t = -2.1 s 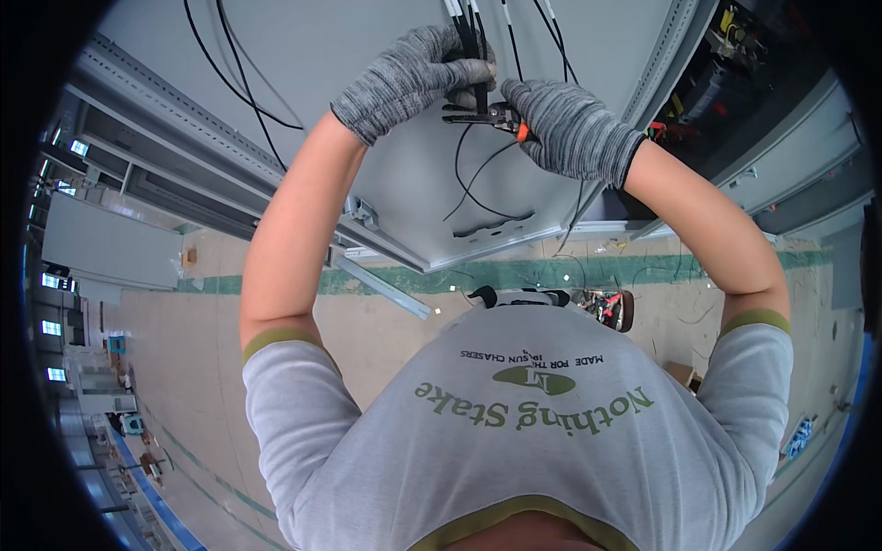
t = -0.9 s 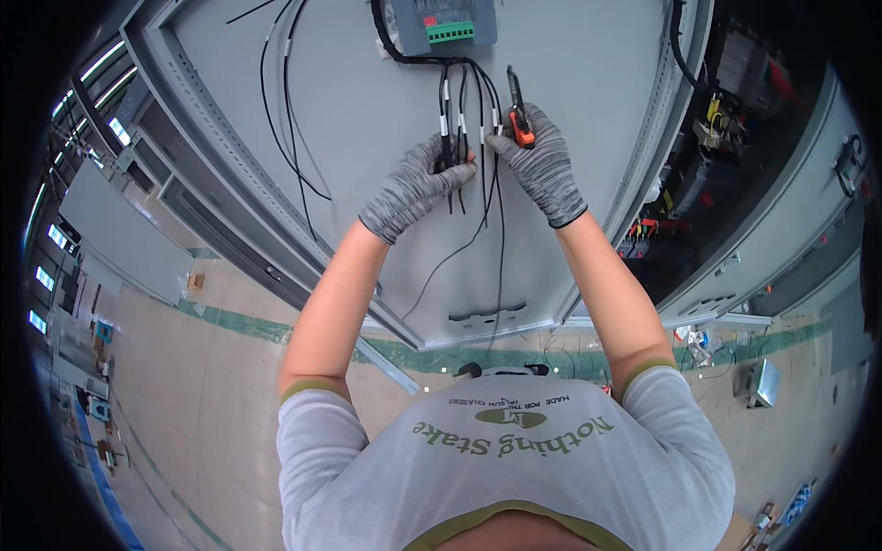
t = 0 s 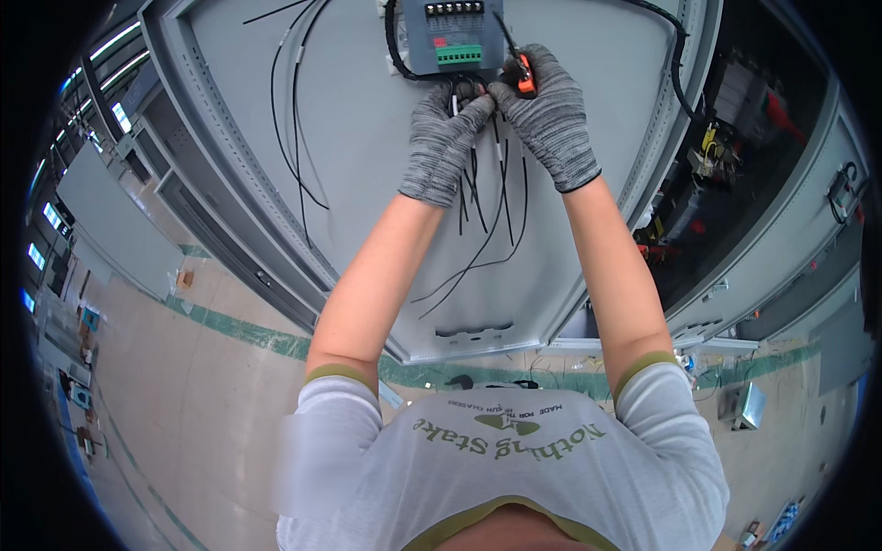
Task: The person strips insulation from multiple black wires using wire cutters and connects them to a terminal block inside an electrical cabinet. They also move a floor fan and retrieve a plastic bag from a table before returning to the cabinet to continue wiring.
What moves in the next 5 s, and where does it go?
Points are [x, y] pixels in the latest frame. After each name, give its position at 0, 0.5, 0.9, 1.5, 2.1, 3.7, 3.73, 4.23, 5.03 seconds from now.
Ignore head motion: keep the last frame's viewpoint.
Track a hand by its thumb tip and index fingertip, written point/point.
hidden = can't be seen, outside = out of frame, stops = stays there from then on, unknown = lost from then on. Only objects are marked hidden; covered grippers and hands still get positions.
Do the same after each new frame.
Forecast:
orange-handled wire stripper: [521, 69] [514, 60] [523, 59] [517, 72] [515, 73] [555, 165] [552, 186] [505, 246] [499, 245]
bunch of black wires with white labels: [471, 138] [475, 136] [474, 136] [459, 142] [456, 141] [460, 155] [460, 157] [449, 161] [450, 156]
left hand: [490, 101]/[484, 89] [487, 102]/[480, 89] [484, 103]/[477, 87] [462, 88]/[478, 98] [465, 104]/[463, 97] [478, 185]/[487, 177] [479, 186]/[487, 177] [468, 193]/[482, 181] [473, 194]/[484, 182]
right hand: [497, 83]/[514, 60] [488, 76]/[515, 49] [485, 79]/[516, 60] [486, 88]/[484, 80] [476, 80]/[483, 75] [540, 194]/[543, 165] [542, 208]/[542, 181] [526, 254]/[500, 230] [504, 262]/[492, 247]

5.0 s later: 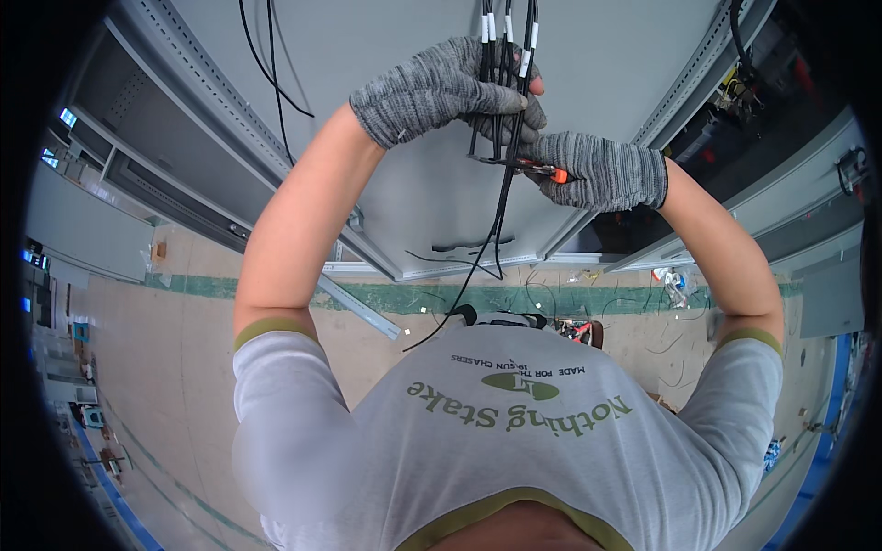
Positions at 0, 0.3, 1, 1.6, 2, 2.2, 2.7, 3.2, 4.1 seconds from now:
orange-handled wire stripper: [537, 168] [540, 170] [535, 242] [537, 301] [566, 280] [568, 283] [579, 294] [566, 280] [538, 330]
bunch of black wires with white labels: [506, 55] [506, 59] [491, 54] [481, 46] stops
left hand: [529, 106]/[536, 91] [529, 109]/[535, 94] [508, 86]/[508, 60] [405, 27]/[408, 10] outside outside outside outside [475, 155]/[472, 128]
right hand: [546, 188]/[527, 169] [553, 187]/[531, 170] [534, 262]/[523, 237] [527, 322]/[517, 314] [555, 295]/[545, 286] [559, 298]/[551, 289] [569, 309]/[565, 302] [553, 291]/[551, 286] [523, 340]/[533, 339]

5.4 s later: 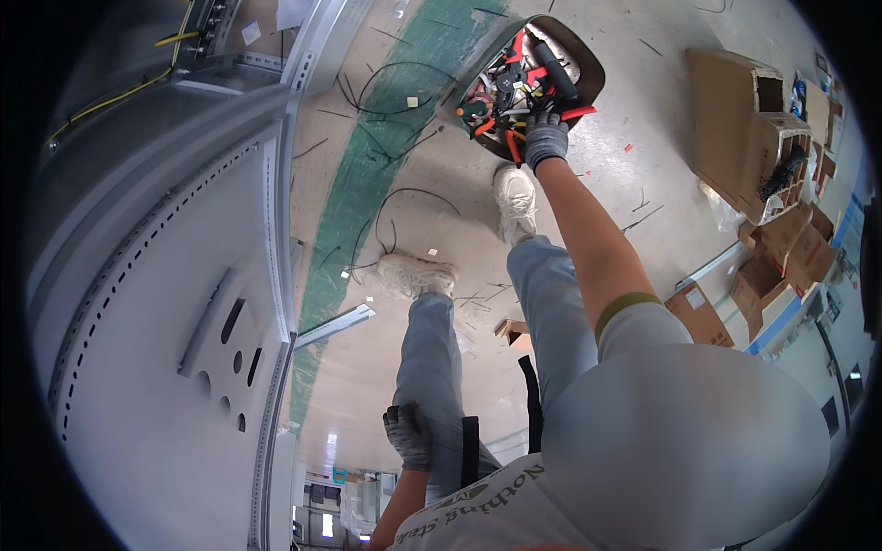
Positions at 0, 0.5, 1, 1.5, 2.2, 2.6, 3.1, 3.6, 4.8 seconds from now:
orange-handled wire stripper: [499, 127] [499, 127] [499, 127] [484, 269] hidden hidden hidden hidden hidden
left hand: [418, 413]/[415, 406] [417, 411]/[416, 404] [419, 411]/[417, 404] [420, 402]/[405, 378] unknown
right hand: [535, 128]/[538, 115] [545, 128]/[548, 129] [506, 139]/[529, 132] [519, 280]/[512, 267] unknown

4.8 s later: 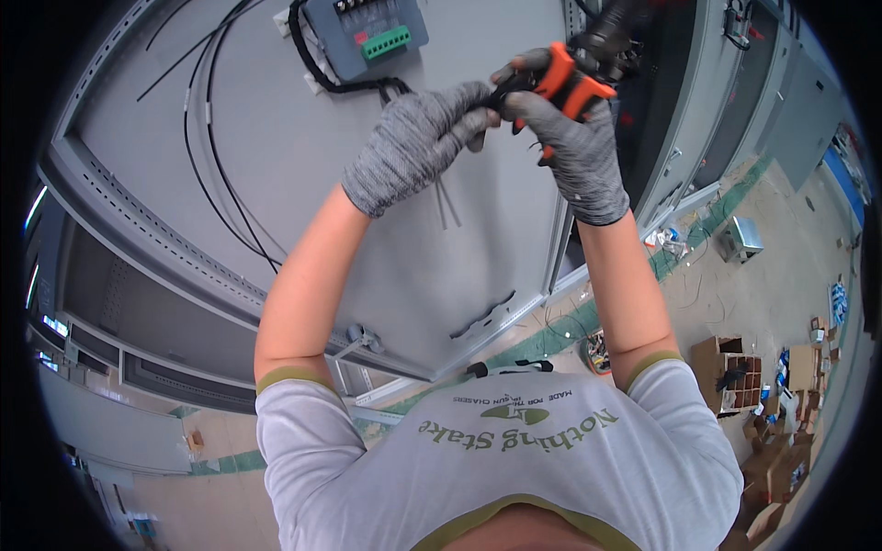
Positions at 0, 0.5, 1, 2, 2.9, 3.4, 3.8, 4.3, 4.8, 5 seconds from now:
orange-handled wire stripper: [584, 66] [497, 161] [514, 106] [541, 24] [460, 35] [508, 44] [499, 62] [494, 46] [527, 61] [540, 72]
bunch of black wires with white labels: [462, 113] [450, 133] [438, 107] [474, 98] [404, 118] [419, 110] [432, 102] [439, 103] [458, 117] [461, 123]
left hand: [488, 116]/[489, 113] [465, 140]/[481, 128] [467, 135]/[469, 125] [455, 101]/[458, 89] [472, 128]/[443, 124] [475, 144]/[444, 101] [447, 126]/[433, 117] [457, 124]/[451, 119] [476, 117]/[462, 113] [480, 120]/[466, 114]
right hand: [516, 102]/[523, 78] [477, 185]/[475, 184] [493, 124]/[502, 116] [495, 58]/[494, 45] [448, 86]/[435, 59] [478, 78]/[461, 49] [469, 104]/[460, 62] [463, 91]/[468, 66] [486, 97]/[492, 77] [498, 102]/[505, 82]

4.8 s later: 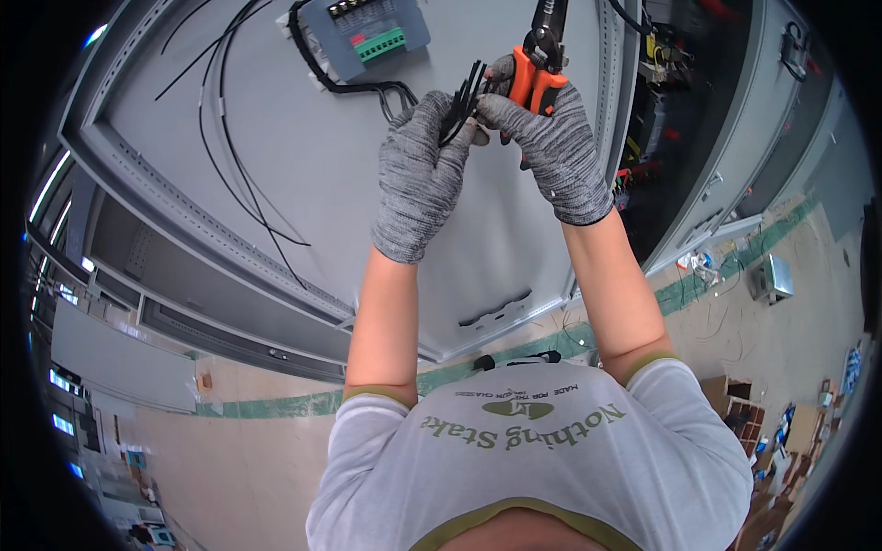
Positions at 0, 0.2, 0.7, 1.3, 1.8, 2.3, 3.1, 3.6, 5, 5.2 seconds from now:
orange-handled wire stripper: [540, 63] [553, 75] [555, 77] [511, 143] [505, 154] [508, 157] [514, 161] [520, 161] [578, 92] [593, 84]
bunch of black wires with white labels: [453, 121] [456, 128] [451, 130] [424, 138] [412, 133] [412, 134] [413, 134] [416, 133] [455, 130] [453, 133]
left hand: [473, 121]/[462, 115] [479, 125]/[466, 117] [481, 123]/[473, 116] [468, 130]/[463, 120] [461, 140]/[458, 131] [461, 144]/[458, 131] [464, 142]/[458, 132] [470, 138]/[463, 131] [495, 122]/[494, 121] [496, 125]/[490, 126]
right hand: [482, 103]/[492, 80] [494, 109]/[505, 87] [501, 107]/[509, 79] [521, 179]/[541, 122] [521, 186]/[536, 134] [519, 193]/[534, 133] [526, 194]/[543, 138] [530, 190]/[540, 139] [518, 123]/[534, 87] [521, 117]/[538, 85]

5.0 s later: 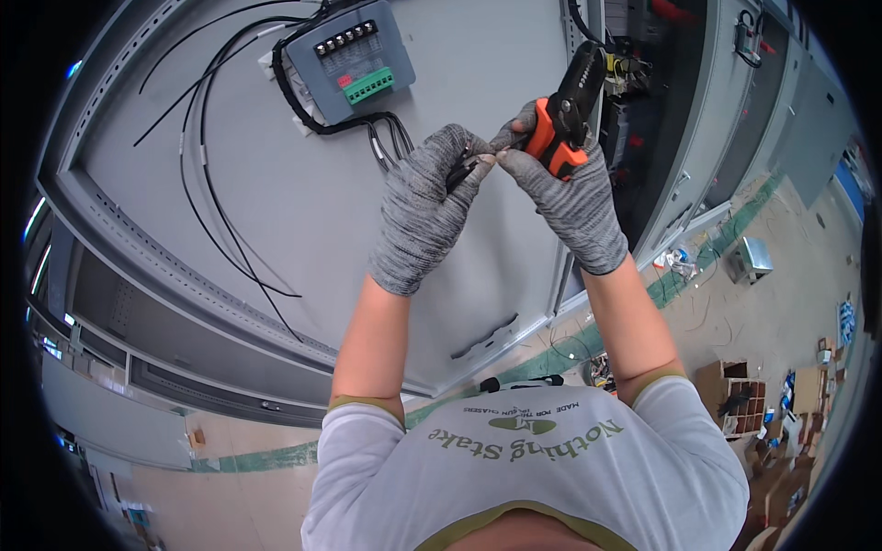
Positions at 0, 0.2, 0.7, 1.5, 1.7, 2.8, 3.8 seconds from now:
orange-handled wire stripper: [565, 124] [579, 116] [623, 152] [513, 111] [542, 108] [512, 160] [505, 173]
bunch of black wires with white labels: [448, 171] [447, 174] [420, 160] [436, 161] [425, 156] [417, 176] [405, 174]
left hand: [486, 160]/[484, 158] [488, 163]/[481, 164] [484, 159]/[487, 144] [474, 175]/[446, 128] [463, 165]/[450, 145] [465, 165]/[462, 150] [457, 175]/[454, 167]
right hand: [510, 159]/[522, 122] [513, 154]/[527, 120] [581, 181]/[590, 146] [461, 160]/[475, 118] [480, 147]/[494, 119] [523, 192]/[529, 133] [526, 195]/[530, 139]

